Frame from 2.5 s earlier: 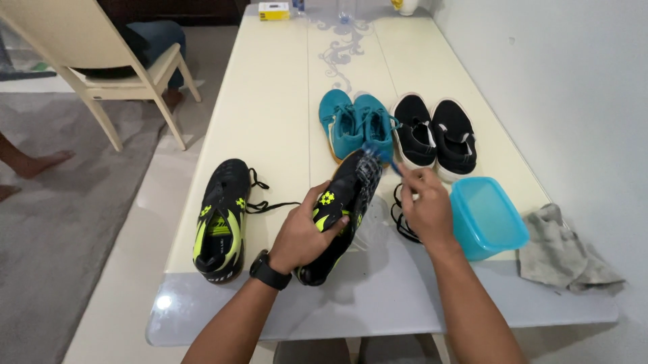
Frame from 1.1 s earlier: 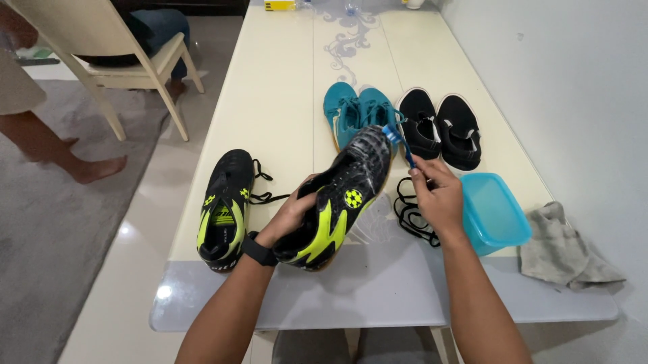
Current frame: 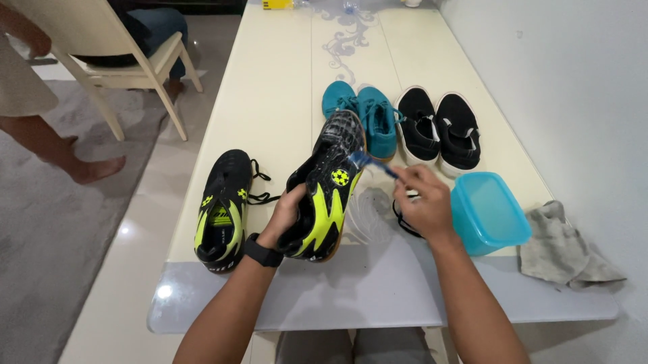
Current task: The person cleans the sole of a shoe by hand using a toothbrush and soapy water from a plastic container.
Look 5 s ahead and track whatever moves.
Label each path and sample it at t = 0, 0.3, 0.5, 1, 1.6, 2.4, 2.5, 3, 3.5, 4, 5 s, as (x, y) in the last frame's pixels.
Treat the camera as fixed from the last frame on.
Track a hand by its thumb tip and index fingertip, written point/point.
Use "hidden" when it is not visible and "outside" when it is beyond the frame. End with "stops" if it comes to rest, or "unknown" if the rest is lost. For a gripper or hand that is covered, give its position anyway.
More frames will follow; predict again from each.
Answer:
black and neon yellow soccer shoe: (326, 188) (332, 187) (332, 187) (340, 194) (346, 204) (341, 197) (340, 196) (338, 192) (332, 186) stops
blue toothbrush: (386, 170) (381, 180) (379, 178) (385, 165) (400, 157) (397, 160) (400, 155) (394, 161) (390, 167) (378, 171) (372, 175)
left hand: (322, 185)/(328, 175) (319, 189)/(313, 164) (324, 189)/(313, 163) (335, 196)/(321, 164) (349, 210)/(334, 170) (338, 198)/(326, 162) (335, 195)/(325, 163) (329, 194)/(322, 165) (321, 195)/(310, 163) (323, 195)/(307, 162) (328, 192)/(306, 161)
right hand: (400, 179)/(392, 165) (395, 186)/(386, 176) (394, 186)/(382, 175) (401, 177)/(392, 164) (415, 169)/(405, 160) (406, 174)/(402, 157) (412, 171)/(407, 153) (407, 173)/(401, 157) (403, 176)/(395, 163) (395, 181)/(383, 167) (390, 186)/(379, 173)

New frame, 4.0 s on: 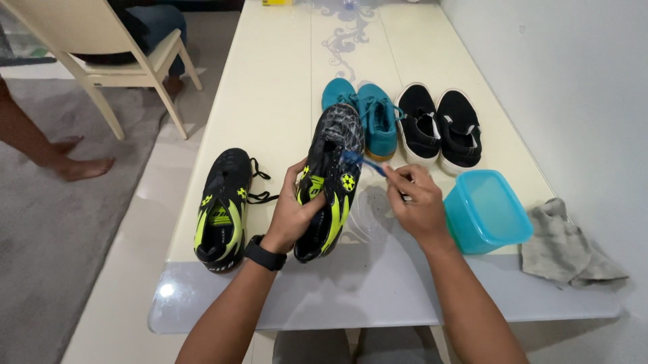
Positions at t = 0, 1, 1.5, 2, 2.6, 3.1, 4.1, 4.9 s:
blue toothbrush: (378, 169) (371, 173) (371, 173) (381, 164) (363, 182) (377, 164) (372, 174) (366, 187)
right hand: (395, 179)/(383, 165) (389, 184)/(379, 170) (390, 183)/(376, 168) (397, 178)/(387, 161) (379, 192)/(367, 175) (394, 180)/(384, 163) (391, 186)/(378, 170) (379, 194)/(367, 180)

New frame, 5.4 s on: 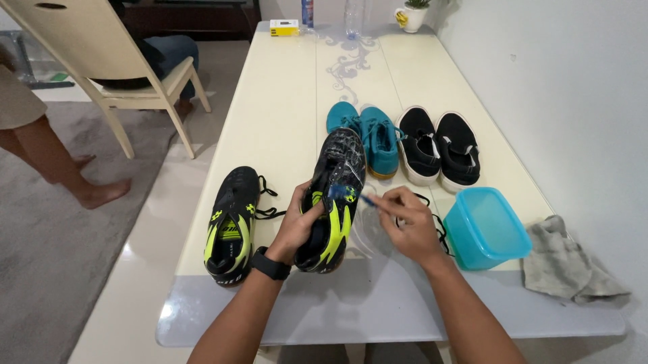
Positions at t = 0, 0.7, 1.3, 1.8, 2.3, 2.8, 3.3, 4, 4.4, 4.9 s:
blue toothbrush: (366, 200) (360, 213) (368, 197) (378, 191) (390, 185) (389, 183) (383, 191) (388, 184) (372, 199) (386, 186)
left hand: (325, 201)/(316, 182) (320, 189)/(317, 176) (316, 198)/(321, 189) (311, 196)/(326, 197) (312, 203)/(326, 206) (332, 203)/(334, 198) (322, 218)/(319, 179) (329, 212)/(319, 177) stops
right hand: (382, 208)/(370, 195) (377, 217)/(365, 207) (385, 206)/(374, 195) (390, 200)/(383, 188) (398, 196)/(394, 182) (396, 188)/(394, 176) (388, 199)/(384, 188) (395, 191)/(392, 179) (380, 203)/(373, 193) (392, 193)/(390, 183)

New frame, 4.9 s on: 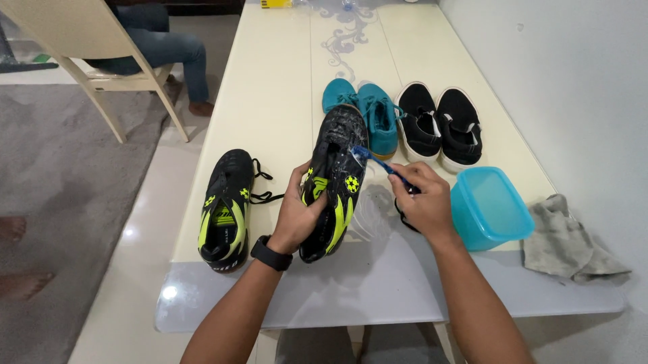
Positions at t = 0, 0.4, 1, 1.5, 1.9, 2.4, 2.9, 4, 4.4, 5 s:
black and neon yellow soccer shoe: (334, 183) (333, 184) (344, 192) (348, 199) (349, 202) (351, 203) (349, 200) (329, 188) stops
blue toothbrush: (386, 168) (378, 177) (386, 170) (396, 163) (396, 161) (394, 164) (404, 158) (388, 166) (381, 176) (368, 172)
left hand: (324, 191)/(312, 160) (325, 193)/(313, 160) (341, 201)/(325, 160) (347, 210)/(329, 167) (351, 214)/(333, 168) (356, 219)/(336, 171) (351, 210)/(334, 165) (321, 185)/(318, 169) (321, 178)/(321, 167) (325, 183)/(314, 172)
right hand: (392, 175)/(390, 164) (382, 183)/(379, 173) (394, 177)/(390, 165) (400, 169)/(401, 159) (402, 167)/(402, 159) (399, 170)/(397, 158) (409, 166)/(410, 155) (396, 176)/(395, 164) (387, 182)/(383, 170) (374, 179)/(369, 165)

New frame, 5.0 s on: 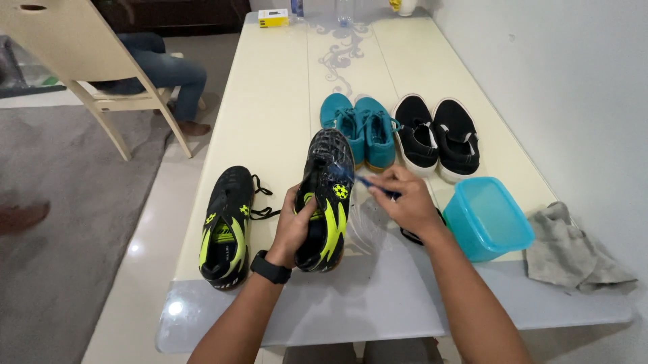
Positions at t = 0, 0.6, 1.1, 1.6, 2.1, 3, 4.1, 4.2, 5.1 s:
blue toothbrush: (366, 182) (365, 186) (369, 181) (375, 178) (365, 193) (366, 190) (354, 206) (356, 196) (360, 192)
left hand: (323, 194)/(312, 183) (320, 196)/(311, 179) (318, 197)/(307, 179) (328, 203)/(313, 181) (318, 198)/(304, 179) (324, 202)/(307, 176) (318, 199)/(308, 179) (321, 198)/(307, 179) (309, 190)/(317, 177)
right hand: (371, 189)/(366, 175) (372, 194)/(367, 180) (376, 189)/(370, 177) (381, 185)/(377, 171) (371, 199)/(365, 186) (371, 195)/(366, 182) (359, 212)/(352, 201) (363, 202)/(356, 192) (368, 199)/(361, 187)

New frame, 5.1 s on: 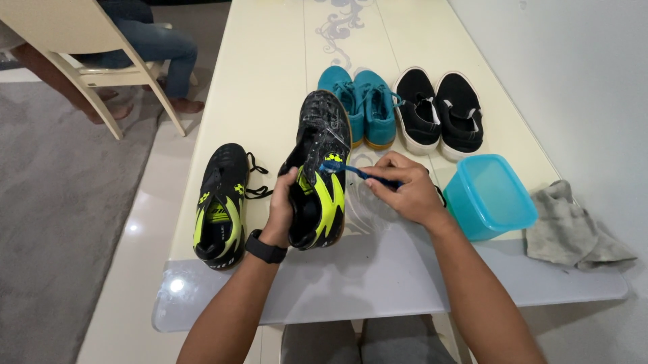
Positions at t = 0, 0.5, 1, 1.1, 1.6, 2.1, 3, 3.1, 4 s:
black and neon yellow soccer shoe: (317, 171) (317, 172) (321, 176) (321, 176) (317, 175) (310, 174) (314, 177) (317, 178) (343, 193)
blue toothbrush: (359, 173) (360, 176) (365, 171) (361, 181) (369, 166) (360, 186) (365, 170) (372, 158) (402, 138)
left hand: (305, 171)/(314, 158) (264, 162)/(310, 148) (283, 161)/(318, 149) (280, 159)/(316, 149) (282, 158)/(312, 149) (271, 158)/(314, 146) (273, 164)/(314, 148) (275, 164)/(316, 151) (338, 188)/(328, 159)
right hand: (367, 180)/(360, 168) (363, 183)/(358, 172) (371, 178)/(367, 165) (366, 186)/(360, 175) (376, 173)/(371, 162) (364, 191)/(356, 181) (369, 176)/(363, 164) (374, 165)/(370, 152) (408, 148)/(407, 134)

